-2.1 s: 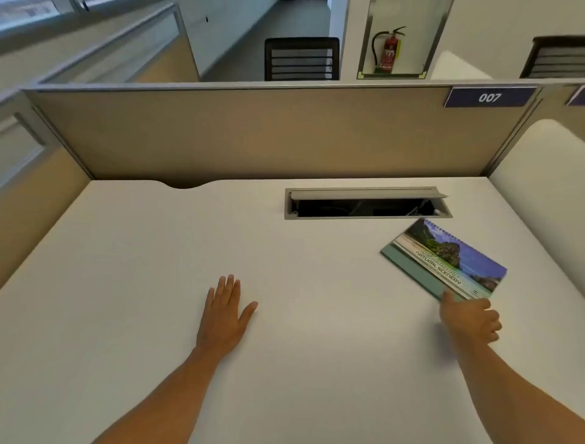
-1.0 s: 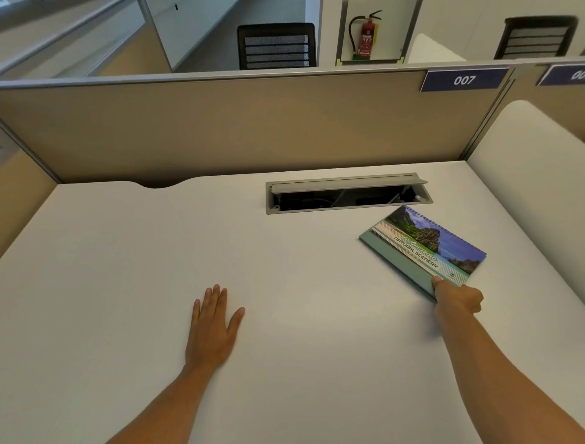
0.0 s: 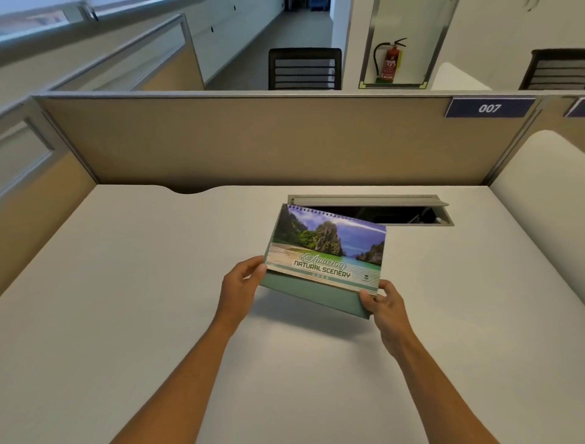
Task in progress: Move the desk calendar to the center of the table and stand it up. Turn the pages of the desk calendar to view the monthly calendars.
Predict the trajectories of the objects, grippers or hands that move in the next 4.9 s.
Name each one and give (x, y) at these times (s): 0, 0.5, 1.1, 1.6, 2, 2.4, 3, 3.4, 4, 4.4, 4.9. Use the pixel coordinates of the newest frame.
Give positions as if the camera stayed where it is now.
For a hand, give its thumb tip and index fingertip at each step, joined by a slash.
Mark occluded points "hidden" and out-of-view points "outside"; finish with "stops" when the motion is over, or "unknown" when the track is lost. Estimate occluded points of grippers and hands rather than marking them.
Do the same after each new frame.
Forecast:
spiral-bound scenery desk calendar: (324, 259) (273, 248) (253, 230) (253, 222) (252, 221) (252, 220) (248, 220) (249, 219) stops
left hand: (262, 267)/(264, 257) (226, 286)/(220, 262) (220, 267)/(202, 230) (222, 256)/(203, 228) (222, 256)/(206, 233) (221, 257)/(209, 233) (222, 257)/(211, 236) (225, 257)/(213, 238) stops
right hand: (360, 291)/(366, 285) (315, 269)/(315, 259) (292, 255)/(294, 225) (288, 235)/(293, 217) (286, 239)/(294, 227) (298, 232)/(300, 233) (306, 170)/(292, 180) (287, 184)/(287, 170) (286, 215)/(299, 205) (288, 231)/(298, 222) (293, 233)/(298, 230)

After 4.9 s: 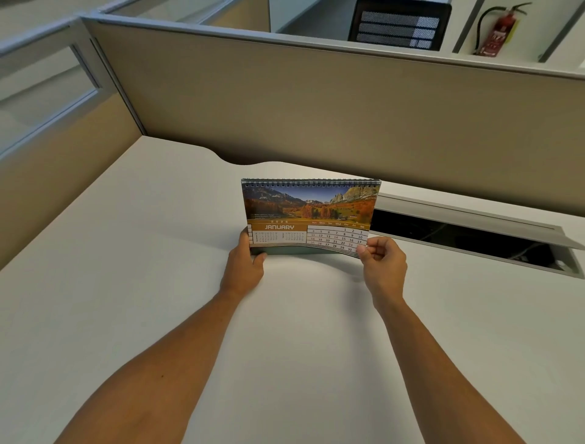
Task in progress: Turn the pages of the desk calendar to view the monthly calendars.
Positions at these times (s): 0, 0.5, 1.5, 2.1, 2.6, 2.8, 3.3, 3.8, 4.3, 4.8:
left hand: (266, 254)/(255, 231) (263, 257)/(258, 232) (265, 255)/(257, 232) (266, 254)/(257, 232) (263, 261)/(259, 236) (266, 254)/(263, 250) (266, 254)/(258, 230) (266, 254)/(258, 232) (266, 254)/(257, 232) (271, 253)/(263, 242)
right hand: (358, 245)/(366, 243) (377, 241)/(374, 250) (364, 212)/(382, 200) (355, 237)/(369, 231) (373, 241)/(372, 245) (380, 237)/(375, 243) (360, 170)/(354, 156) (353, 233)/(369, 220) (362, 241)/(371, 235) (384, 240)/(376, 244)

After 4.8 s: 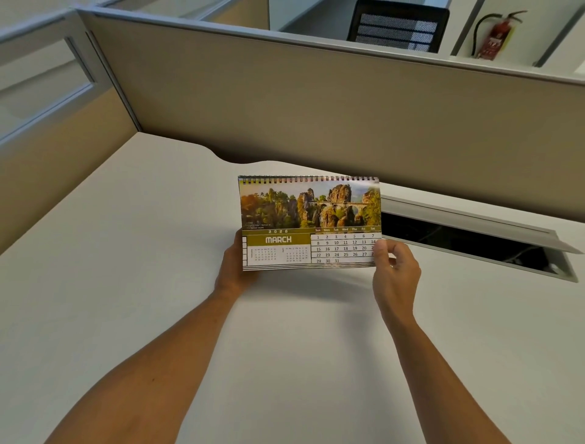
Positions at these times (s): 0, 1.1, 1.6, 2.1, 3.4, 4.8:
right hand: (381, 241)/(373, 244) (355, 207)/(384, 185) (358, 237)/(365, 233) (376, 230)/(361, 239) (351, 228)/(369, 218) (395, 210)/(378, 223)

